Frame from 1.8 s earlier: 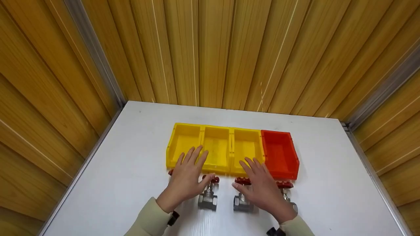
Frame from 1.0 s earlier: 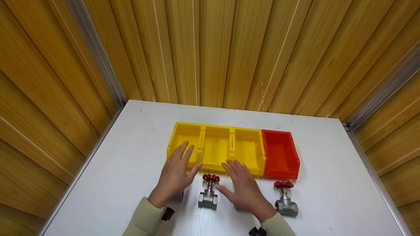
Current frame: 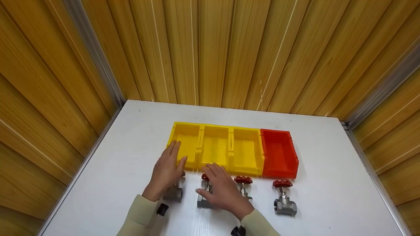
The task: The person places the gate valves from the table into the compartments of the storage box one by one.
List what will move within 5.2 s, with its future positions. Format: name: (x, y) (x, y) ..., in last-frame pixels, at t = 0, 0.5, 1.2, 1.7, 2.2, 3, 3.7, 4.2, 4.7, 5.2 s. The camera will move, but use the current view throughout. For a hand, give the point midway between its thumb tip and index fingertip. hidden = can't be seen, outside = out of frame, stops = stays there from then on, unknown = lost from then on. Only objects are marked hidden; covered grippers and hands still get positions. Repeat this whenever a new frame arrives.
left hand: (187, 151) (183, 150) (179, 149) (176, 148) (176, 147) (175, 145) (175, 149) (174, 153) stops
right hand: (202, 180) (193, 183) (185, 186) (181, 187) (180, 187) (178, 186) (177, 187) (180, 184) stops

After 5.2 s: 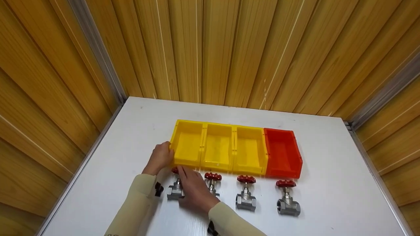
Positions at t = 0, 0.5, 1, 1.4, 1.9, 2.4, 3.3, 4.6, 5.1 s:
metal gate valve with red handwheel: (177, 185) (177, 185) (179, 181) (180, 177) (182, 171) (184, 167) (186, 160) (186, 153) (187, 150)
right hand: (184, 181) (182, 183) (183, 180) (182, 176) (185, 172) (185, 168) (188, 160) (189, 153) (189, 150)

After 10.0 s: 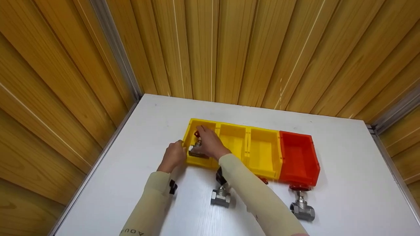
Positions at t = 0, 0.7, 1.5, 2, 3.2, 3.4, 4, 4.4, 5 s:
left hand: (189, 149) (189, 149) (188, 149) (188, 149) (188, 149) (188, 149) (193, 141) (210, 141) (216, 143)
right hand: (197, 140) (201, 139) (210, 149) unknown

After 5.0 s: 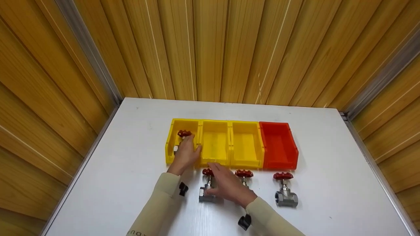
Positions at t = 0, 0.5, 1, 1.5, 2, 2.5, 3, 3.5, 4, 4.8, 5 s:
metal gate valve with red handwheel: (209, 186) (209, 186) (209, 186) (209, 186) (209, 186) (209, 186) (210, 185) (210, 183) (212, 177) (214, 169) (214, 168)
right hand: (209, 179) (209, 184) (210, 186) (210, 187) (210, 186) (211, 186) (211, 184) (212, 181) (213, 177) (214, 169) (214, 167)

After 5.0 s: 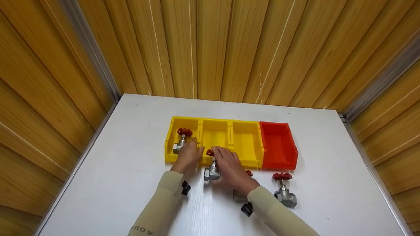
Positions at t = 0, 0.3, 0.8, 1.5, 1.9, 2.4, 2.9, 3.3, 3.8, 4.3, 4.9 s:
metal gate valve with red handwheel: (213, 167) (214, 164) (213, 160) (214, 154) (216, 154) (217, 151) (216, 147) (214, 145) (214, 144) (214, 142) (214, 141)
right hand: (213, 166) (214, 164) (214, 160) (214, 155) (216, 154) (218, 150) (216, 146) (215, 146) (215, 145) (216, 142) (215, 141)

